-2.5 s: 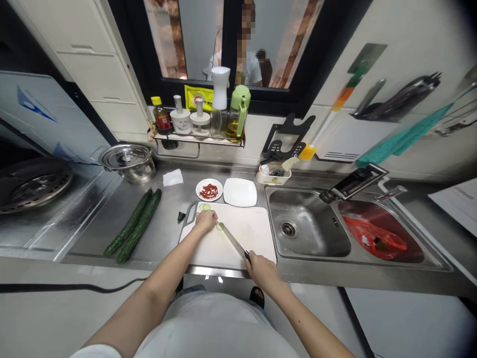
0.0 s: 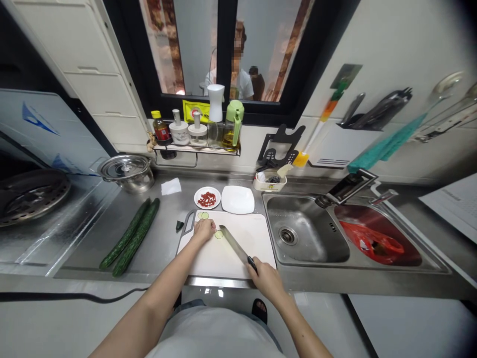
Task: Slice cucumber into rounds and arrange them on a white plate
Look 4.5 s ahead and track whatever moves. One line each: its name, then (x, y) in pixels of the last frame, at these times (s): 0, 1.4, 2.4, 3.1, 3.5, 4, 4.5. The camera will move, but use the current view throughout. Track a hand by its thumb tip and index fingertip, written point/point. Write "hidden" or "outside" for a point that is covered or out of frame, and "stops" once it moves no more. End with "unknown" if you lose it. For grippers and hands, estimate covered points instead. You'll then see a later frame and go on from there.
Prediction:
black-handled kitchen knife: (238, 249) (246, 242) (246, 241) (247, 240) (247, 240) (246, 241) (239, 255)
round cucumber slice: (218, 235) (215, 244) (195, 243) (196, 244) hidden hidden hidden
round cucumber slice: (204, 215) (204, 215) (204, 215) (205, 216) (217, 230) (218, 235) (218, 235)
left hand: (214, 230)/(214, 228) (212, 243)/(213, 241) (191, 241)/(192, 234) (205, 216)/(204, 214) (215, 228)/(215, 225) (217, 229)/(221, 229) (214, 232)/(215, 228)
right hand: (249, 264)/(251, 264) (253, 256)/(256, 259) (253, 256)/(256, 259) (253, 256)/(256, 259) (253, 256)/(256, 259) (253, 256)/(256, 259) (251, 271)/(254, 275)

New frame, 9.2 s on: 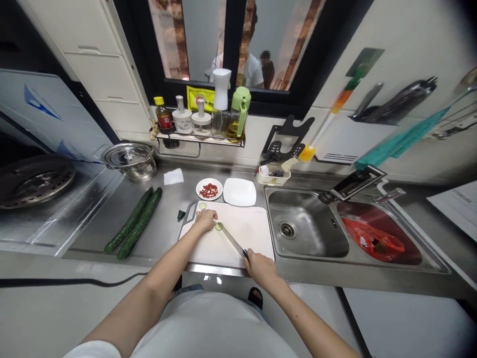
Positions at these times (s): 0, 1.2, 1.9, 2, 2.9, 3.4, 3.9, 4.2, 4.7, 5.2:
black-handled kitchen knife: (236, 245) (243, 244) (249, 233) stops
round cucumber slice: (219, 227) (219, 227) (221, 226) (221, 227) (198, 235) stops
round cucumber slice: (202, 206) (202, 206) (202, 206) (202, 206) (202, 206) (202, 206) (202, 206) (202, 206) (203, 205) (213, 211)
left hand: (215, 223)/(216, 220) (215, 223)/(216, 220) (219, 224)/(219, 223) (217, 223)/(219, 223) (194, 233)/(194, 231) (190, 235)/(192, 230) (185, 215)/(184, 211) (197, 203)/(196, 199) (203, 206)/(202, 205) (211, 211)/(210, 208)
right hand: (247, 258)/(248, 257) (253, 257)/(256, 258) (255, 247)/(259, 250) stops

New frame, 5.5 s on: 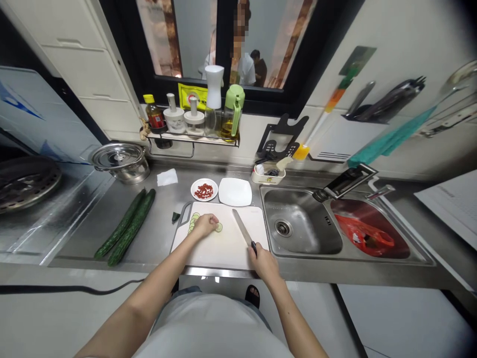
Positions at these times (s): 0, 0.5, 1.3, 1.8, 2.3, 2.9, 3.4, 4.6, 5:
black-handled kitchen knife: (244, 232) (244, 232) (232, 250) (231, 250) (232, 251) (231, 249) (231, 249) (232, 253) (231, 249)
right hand: (251, 248)/(254, 250) (250, 247)/(254, 250) (241, 265)/(244, 267) (240, 265)/(243, 266) (241, 267)/(243, 268) (239, 264)/(242, 266) (239, 264)/(241, 266) (243, 272)/(245, 273) (240, 266)/(242, 267)

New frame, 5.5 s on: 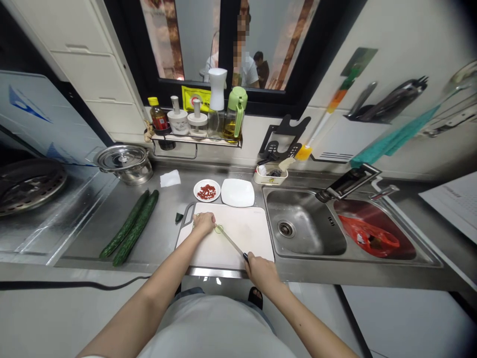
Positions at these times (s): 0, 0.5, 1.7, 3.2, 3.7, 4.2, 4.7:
black-handled kitchen knife: (236, 246) (236, 247) (265, 237) (263, 232) stops
round cucumber slice: (218, 229) (218, 229) (221, 229) (194, 243) hidden hidden hidden
left hand: (215, 225)/(214, 222) (215, 225)/(213, 222) (217, 226)/(217, 226) (192, 240)/(192, 238) (216, 212)/(215, 208) (225, 202)/(226, 206) (225, 201)/(227, 205)
right hand: (247, 261)/(249, 260) (249, 262)/(250, 262) (265, 243)/(267, 245) (264, 232)/(267, 227) (259, 203)/(260, 202) (254, 200)/(256, 203) (258, 201)/(258, 203)

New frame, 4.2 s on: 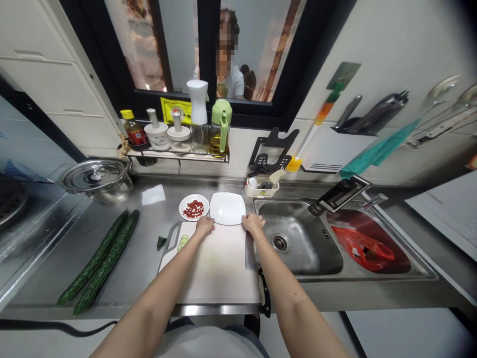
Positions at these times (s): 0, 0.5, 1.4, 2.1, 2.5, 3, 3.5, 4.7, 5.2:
white square plate: (227, 208) (230, 210) (215, 252) (214, 259) (209, 262) stops
round cucumber slice: hidden hidden hidden hidden (176, 273) (175, 275) (191, 265) (203, 261) (206, 255)
left hand: (213, 220)/(214, 225) (212, 220)/(214, 224) (194, 268)/(193, 274) (193, 273)/(192, 279) (175, 274)/(173, 277) (173, 275)/(171, 275) (188, 267)/(185, 268) (206, 264)/(202, 251) (209, 258)/(204, 246)
right hand: (244, 216)/(246, 219) (249, 217)/(248, 220) (238, 259)/(238, 263) (238, 265)/(237, 268) (242, 263)/(243, 260) (238, 267)/(238, 263) (219, 265)/(215, 260) (212, 270)/(208, 269) (214, 262)/(212, 265)

